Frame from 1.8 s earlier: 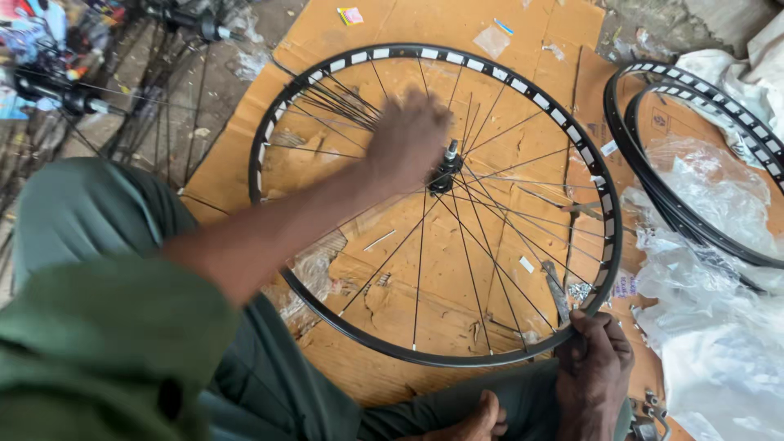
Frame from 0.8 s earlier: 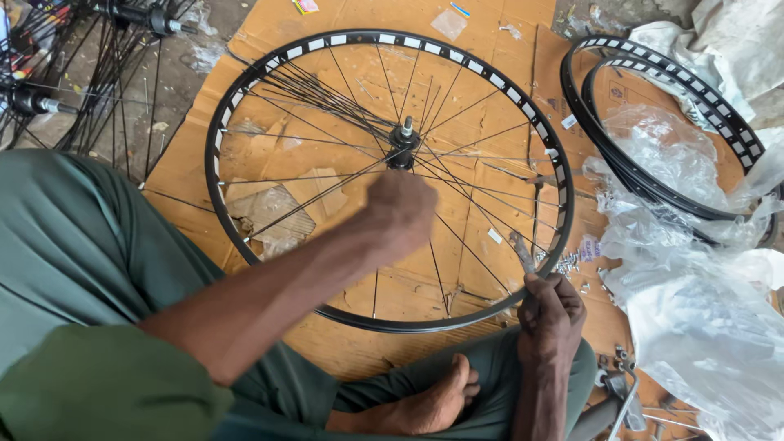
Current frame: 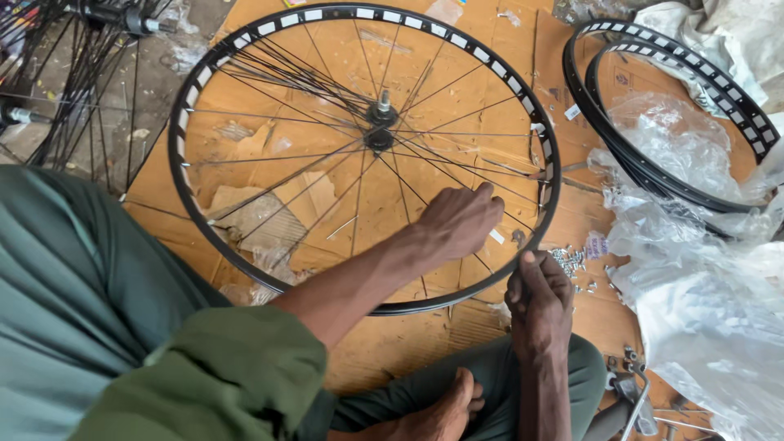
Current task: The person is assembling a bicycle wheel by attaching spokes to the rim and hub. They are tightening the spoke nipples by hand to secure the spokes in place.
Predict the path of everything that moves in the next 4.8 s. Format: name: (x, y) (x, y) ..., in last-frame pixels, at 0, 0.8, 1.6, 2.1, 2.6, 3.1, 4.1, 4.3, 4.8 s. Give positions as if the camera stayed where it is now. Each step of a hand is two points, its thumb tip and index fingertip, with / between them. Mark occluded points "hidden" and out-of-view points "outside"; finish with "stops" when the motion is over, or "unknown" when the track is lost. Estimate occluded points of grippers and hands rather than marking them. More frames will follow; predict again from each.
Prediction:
black spoked bicycle wheel: (370, 149) (358, 138) (360, 141) (362, 143) stops
left hand: (477, 220)/(479, 214) (503, 240)/(496, 256) (503, 250)/(498, 256) (501, 255)/(494, 258) (502, 251)/(497, 256) (503, 255)/(497, 256) (502, 252)/(496, 255) (503, 251)/(500, 253) (529, 253)/(511, 252)
right hand: (530, 256)/(523, 272) (537, 272)/(529, 256) (533, 267)/(533, 255) (506, 272)/(513, 268) (509, 266)/(514, 261) (506, 267)/(506, 265) (513, 266)/(508, 262) (513, 264)/(516, 260) (519, 261)/(520, 255)

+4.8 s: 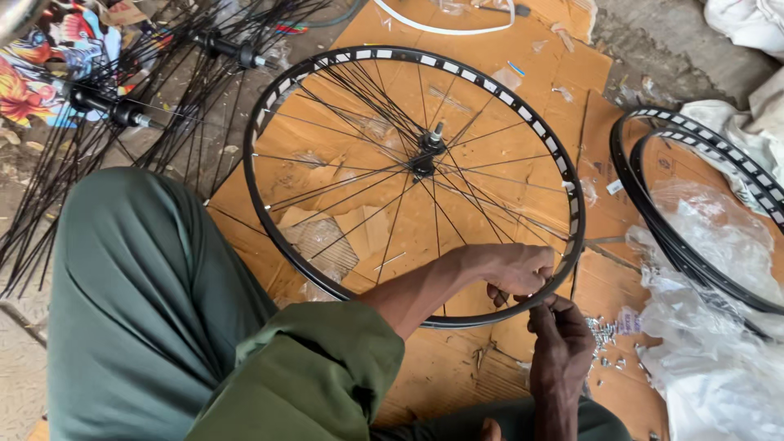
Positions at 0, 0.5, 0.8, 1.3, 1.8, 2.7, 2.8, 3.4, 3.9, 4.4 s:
left hand: (547, 297)/(531, 294) (522, 280)/(528, 264) (521, 281)/(528, 266) (520, 283)/(525, 269) (536, 288)/(530, 274) (532, 283)/(531, 271) (536, 287)/(528, 281) (531, 280)/(525, 264) (426, 141)/(421, 138) (416, 144)/(423, 130)
right hand: (537, 303)/(538, 298) (537, 303)/(533, 301) (530, 306)/(535, 299) (532, 300)/(529, 301) (532, 300)/(528, 302) (532, 296)/(531, 295) (532, 296)/(530, 295) (557, 297)/(547, 294) (555, 295)/(550, 294) (524, 298)/(516, 299)

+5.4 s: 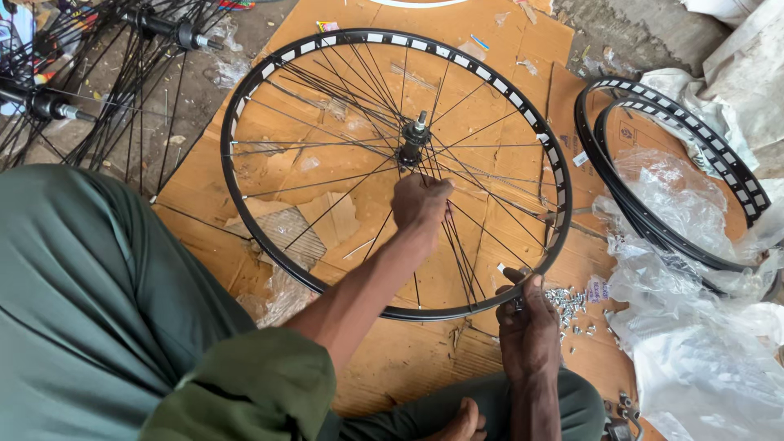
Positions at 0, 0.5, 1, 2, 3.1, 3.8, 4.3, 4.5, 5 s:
left hand: (450, 180)/(443, 191) (448, 179)/(452, 178) (489, 240)/(462, 208) (502, 279)/(492, 282) (508, 282)/(506, 282) (509, 283)/(506, 284) (534, 287)/(523, 272) (526, 288)/(519, 275) (534, 286)/(523, 269)
right hand: (538, 278)/(509, 273) (538, 277)/(512, 273) (539, 282)/(517, 275) (535, 299)/(536, 300) (520, 297)/(527, 297) (517, 298)/(525, 296) stops

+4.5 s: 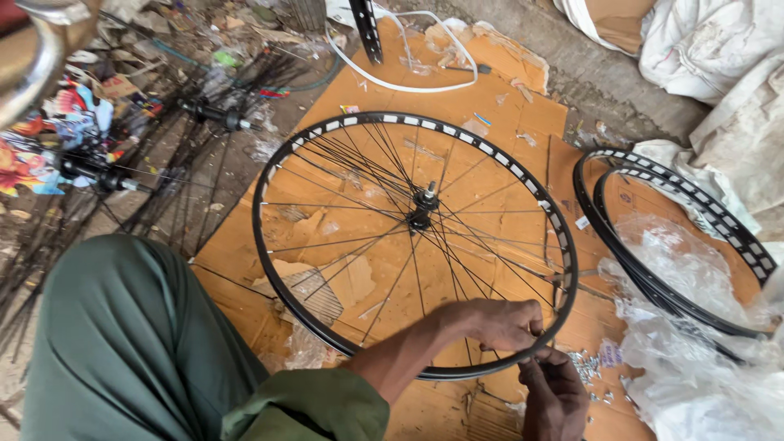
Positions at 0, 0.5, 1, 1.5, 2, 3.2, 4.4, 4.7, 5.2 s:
left hand: (533, 351)/(525, 338) (541, 349)/(530, 332) (533, 355)/(523, 331) (531, 356)/(520, 342) (467, 381)/(440, 367) (489, 351)/(479, 352) (495, 355)/(493, 338) (489, 350)/(497, 334) (497, 344)/(498, 338)
right hand: (526, 359)/(531, 352) (522, 361)/(528, 356) (519, 362)/(521, 359) (520, 362)/(520, 358) (530, 363)/(530, 354) (498, 369)/(504, 367) (488, 364)/(492, 362) (492, 360)/(492, 361) (494, 360)/(495, 359)

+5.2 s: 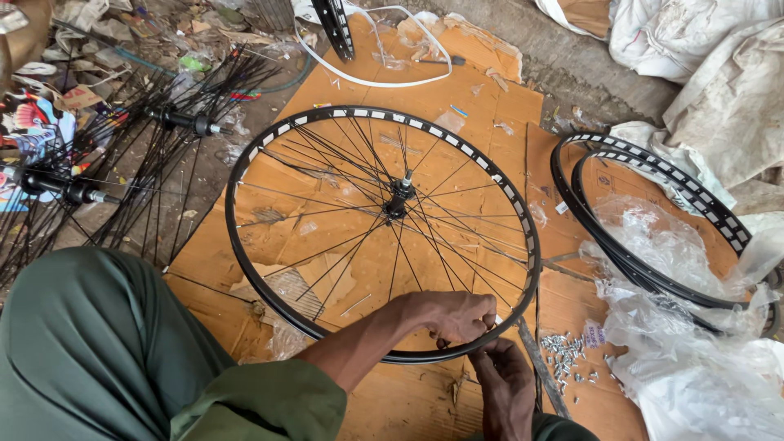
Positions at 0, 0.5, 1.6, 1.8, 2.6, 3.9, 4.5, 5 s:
black spoked bicycle wheel: (387, 223) (385, 223) (396, 244) (387, 244) (387, 243) (382, 241) (375, 241) (375, 241)
left hand: (480, 332)/(482, 326) (454, 264)/(471, 236) (378, 217)/(395, 184) (372, 209)/(388, 185) (397, 241)/(401, 250) (499, 350)/(485, 353) (475, 363)/(485, 365) (479, 356)/(488, 346)
right hand: (479, 348)/(480, 347) (490, 351)/(488, 348) (554, 317)/(550, 315) (548, 328)/(540, 315) (542, 320)/(539, 301) (531, 325)/(530, 305) (526, 333)/(515, 328) (547, 370)/(541, 370)

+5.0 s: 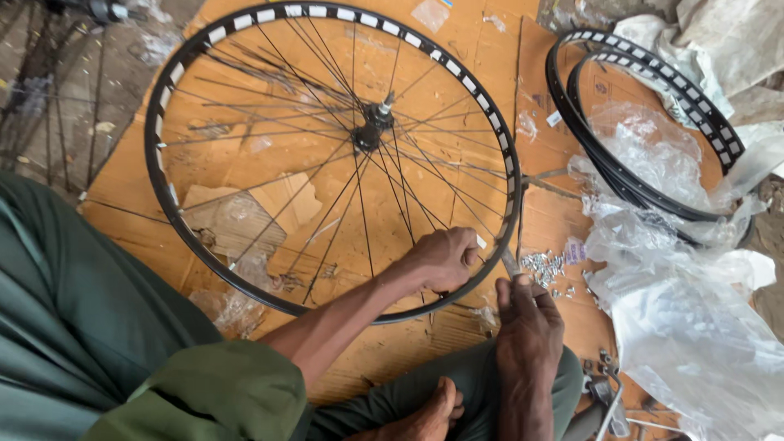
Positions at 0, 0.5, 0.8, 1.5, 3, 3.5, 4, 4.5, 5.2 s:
left hand: (457, 273)/(467, 263) (456, 273)/(469, 264) (453, 276)/(467, 269) (460, 281)/(463, 267) (453, 279)/(467, 261) (456, 278)/(463, 260) (464, 279)/(465, 258) (446, 301)/(432, 282) (409, 314)/(388, 304)
right hand: (526, 284)/(521, 285) (498, 299)/(498, 294) (477, 293)/(482, 288) (466, 295)/(474, 292) (458, 294)/(462, 288) (462, 288)/(457, 286) (463, 298)/(460, 289) (464, 293)/(464, 284) (457, 290)/(455, 286)

